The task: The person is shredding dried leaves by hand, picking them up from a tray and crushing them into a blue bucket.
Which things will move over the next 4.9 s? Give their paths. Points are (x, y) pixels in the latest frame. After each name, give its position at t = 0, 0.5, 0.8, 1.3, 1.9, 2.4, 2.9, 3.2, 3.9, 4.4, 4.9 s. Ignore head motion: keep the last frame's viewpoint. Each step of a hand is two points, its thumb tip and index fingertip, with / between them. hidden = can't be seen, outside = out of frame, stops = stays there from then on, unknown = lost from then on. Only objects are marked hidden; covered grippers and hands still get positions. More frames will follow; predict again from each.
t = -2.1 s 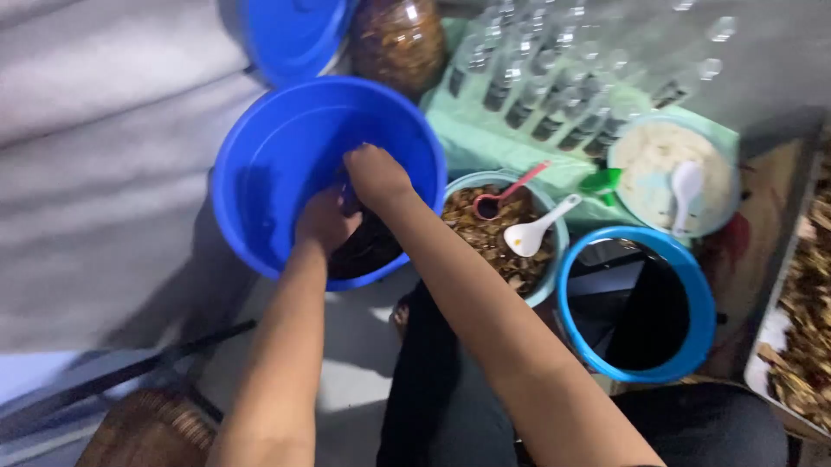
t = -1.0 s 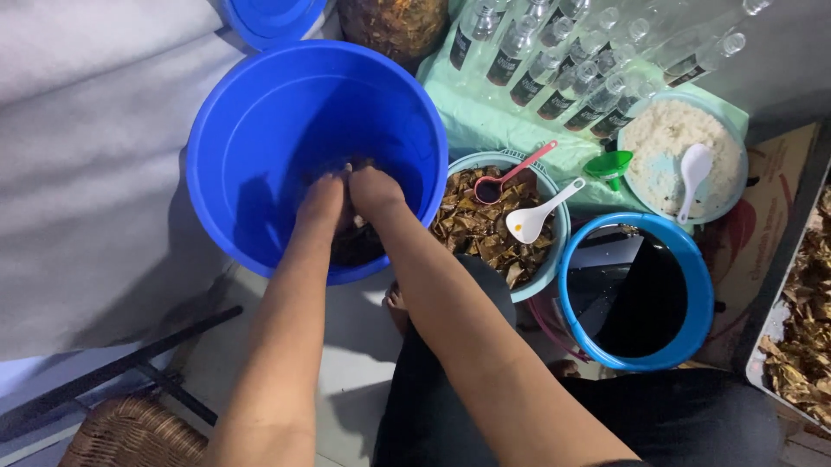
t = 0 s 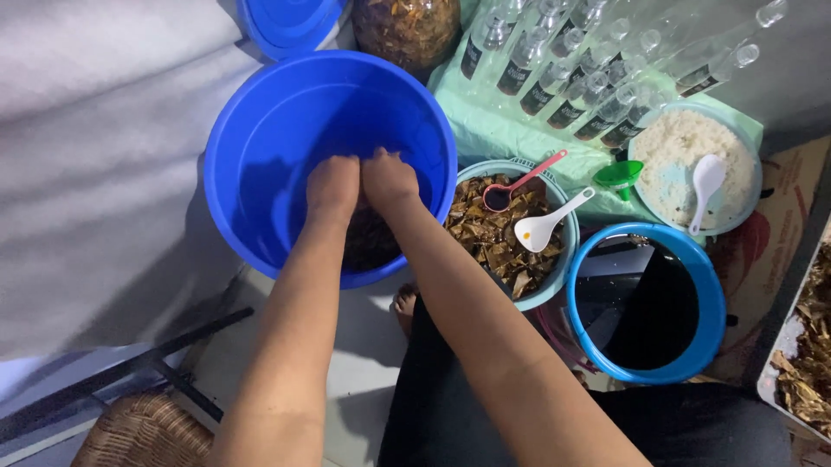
handful of dried leaves: hidden hidden hidden hidden hidden hidden hidden hidden (803, 297) (805, 305) outside
left hand: (348, 168)/(348, 173) (346, 175)/(349, 177) (347, 170)/(350, 157) (349, 167)/(354, 164) (351, 170)/(356, 167) (388, 163)/(387, 168) (604, 186)/(605, 183) (765, 248)/(778, 245) (773, 297)/(798, 290) (773, 291)/(785, 292) (820, 297)/outside
right hand: (376, 170)/(373, 170) (378, 171)/(373, 168) (380, 171)/(375, 166) (377, 166)/(370, 159) (389, 172)/(380, 162) (412, 161)/(407, 164) (625, 204)/(633, 187) (793, 275)/(799, 258) (788, 307)/(820, 285) (776, 322)/(812, 301) outside

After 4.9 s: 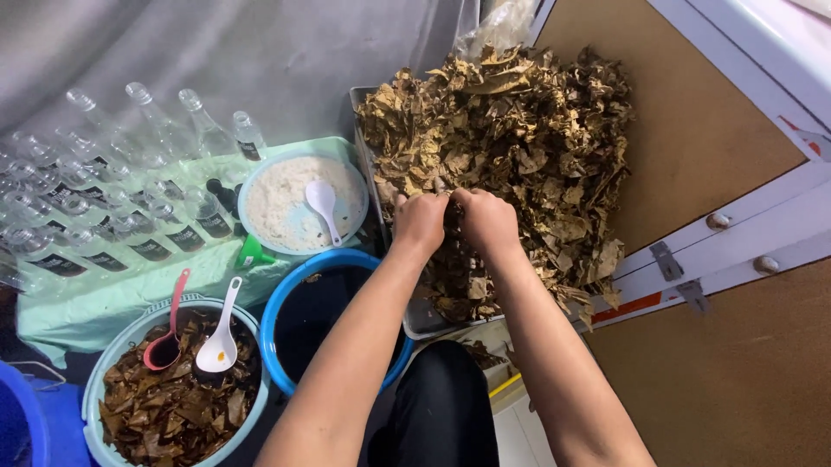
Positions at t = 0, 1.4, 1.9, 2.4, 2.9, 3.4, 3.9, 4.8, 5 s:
handful of dried leaves: (453, 211) (392, 188) (120, 240) outside outside outside outside hidden hidden
left hand: (430, 219)/(441, 204) (376, 186)/(383, 201) (82, 272)/(103, 257) outside outside outside outside outside outside
right hand: (465, 217)/(456, 198) (401, 186)/(388, 184) (144, 244)/(132, 245) outside outside outside outside (43, 436)/outside (61, 422)/(5, 405)

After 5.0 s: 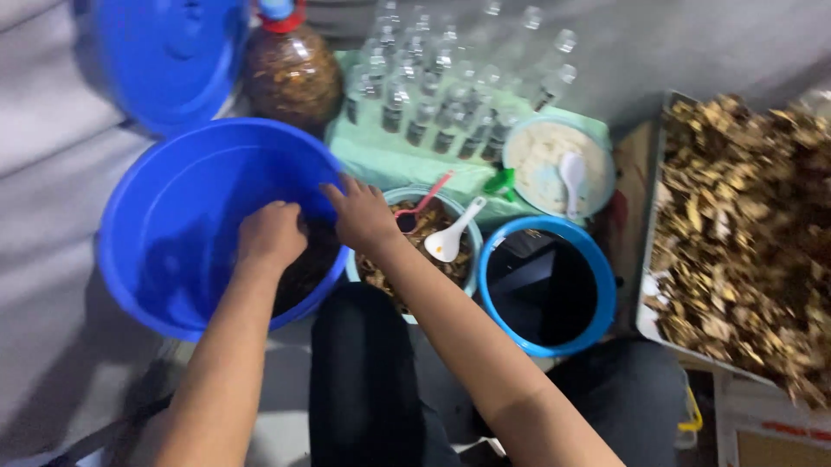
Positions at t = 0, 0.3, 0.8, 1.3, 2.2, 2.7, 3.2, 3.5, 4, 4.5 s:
handful of dried leaves: hidden hidden hidden (651, 237) (636, 248) (678, 244) (691, 237) (628, 198) (398, 164) (292, 197)
left hand: (291, 225)/(295, 222) (356, 209)/(350, 212) (538, 221)/(533, 216) (625, 241)/(658, 207) (623, 238)/(632, 232) (666, 230)/(683, 229) (666, 231)/(689, 222) (607, 193)/(617, 194) (379, 174)/(386, 170) (272, 192)/(268, 198)
right hand: (344, 220)/(328, 188) (435, 205)/(427, 180) (625, 231)/(643, 205) (634, 256)/(659, 219) (625, 260)/(633, 242) (672, 256)/(686, 225) (683, 246)/(690, 227) (620, 210)/(619, 196) (404, 163)/(400, 157) (293, 209)/(293, 196)

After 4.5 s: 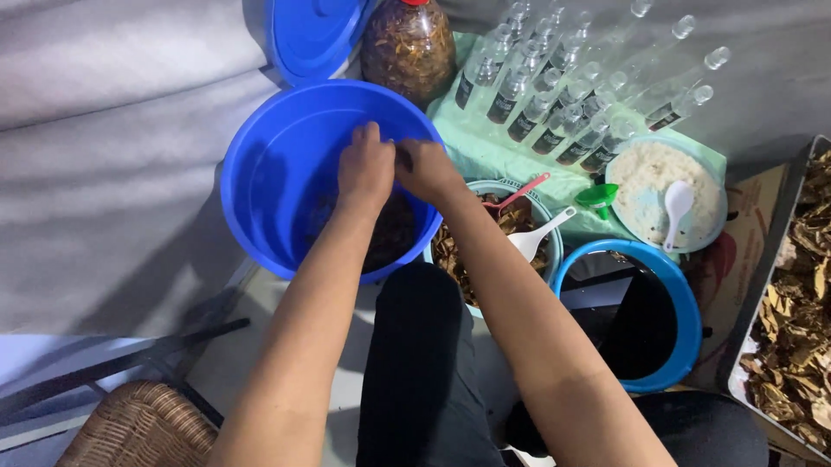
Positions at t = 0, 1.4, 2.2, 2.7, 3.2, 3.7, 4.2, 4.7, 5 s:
handful of dried leaves: (401, 157) (391, 174) hidden hidden hidden hidden hidden hidden hidden
handful of dried leaves: hidden hidden hidden hidden (793, 327) (763, 342) (810, 337) (826, 327) outside
left hand: (387, 147)/(380, 152) (369, 179)/(380, 169) (391, 172)/(401, 166) (577, 200)/(585, 190) (764, 312)/(800, 309) (734, 334)/(745, 336) (790, 323)/(786, 328) (808, 315)/(805, 320) outside/(821, 320)
right hand: (399, 169)/(401, 156) (393, 184)/(392, 162) (419, 187)/(420, 161) (587, 216)/(596, 208) (764, 341)/(819, 339) (765, 350)/(774, 344) (829, 347)/(823, 329) (817, 332)/(817, 318) (830, 337)/outside

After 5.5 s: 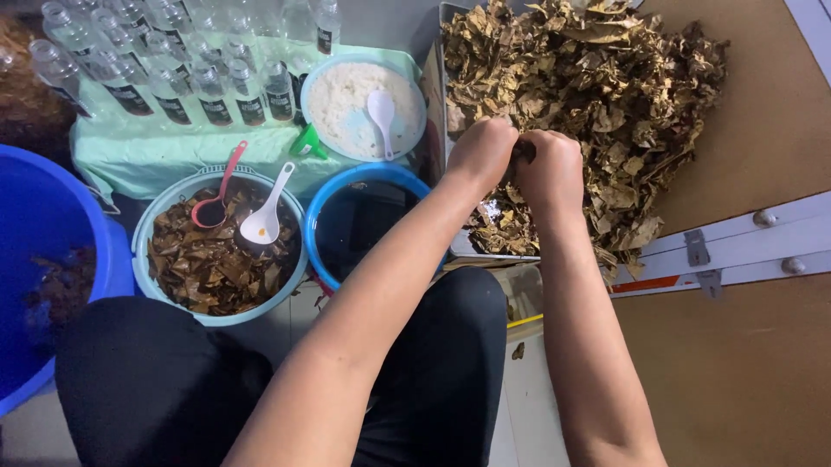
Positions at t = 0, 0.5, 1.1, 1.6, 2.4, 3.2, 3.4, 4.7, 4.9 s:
handful of dried leaves: (523, 150) (509, 172) (488, 154) (238, 133) outside outside outside hidden hidden
left hand: (507, 135)/(505, 153) (492, 172)/(493, 171) (473, 148)/(473, 155) (232, 139)/(232, 140) outside outside outside outside outside
right hand: (526, 155)/(518, 141) (501, 190)/(508, 160) (483, 156)/(487, 158) (240, 136)/(239, 132) outside (14, 283)/outside (24, 281)/outside (49, 272)/(43, 268) (48, 265)/(55, 264)

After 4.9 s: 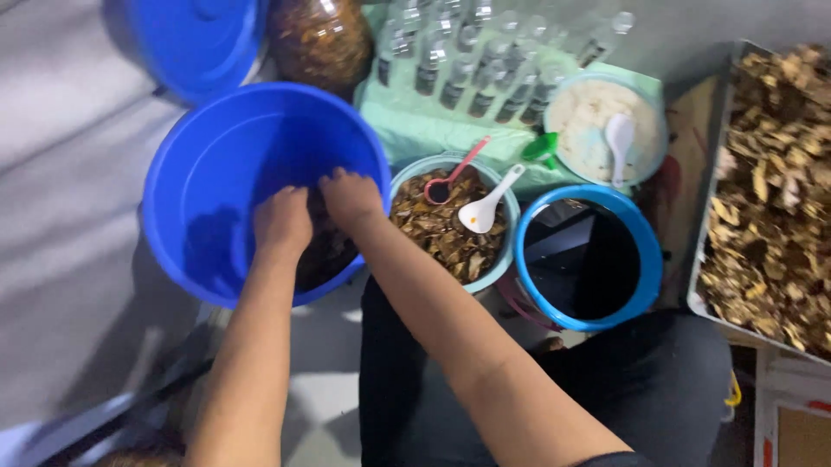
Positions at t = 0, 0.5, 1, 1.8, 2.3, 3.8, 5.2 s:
handful of dried leaves: hidden hidden hidden (712, 278) (718, 278) (760, 259) (668, 171)
left hand: (292, 209)/(303, 205) (414, 188)/(422, 193) (617, 238)/(623, 231) (685, 280)/(717, 255) (697, 264)/(718, 263) (736, 256)/(727, 259) (644, 175)/(644, 171)
right hand: (332, 187)/(331, 188) (457, 189)/(454, 177) (702, 267)/(722, 236) (697, 294)/(719, 265) (713, 291)/(722, 270) (749, 274)/(777, 249) (661, 181)/(662, 158)

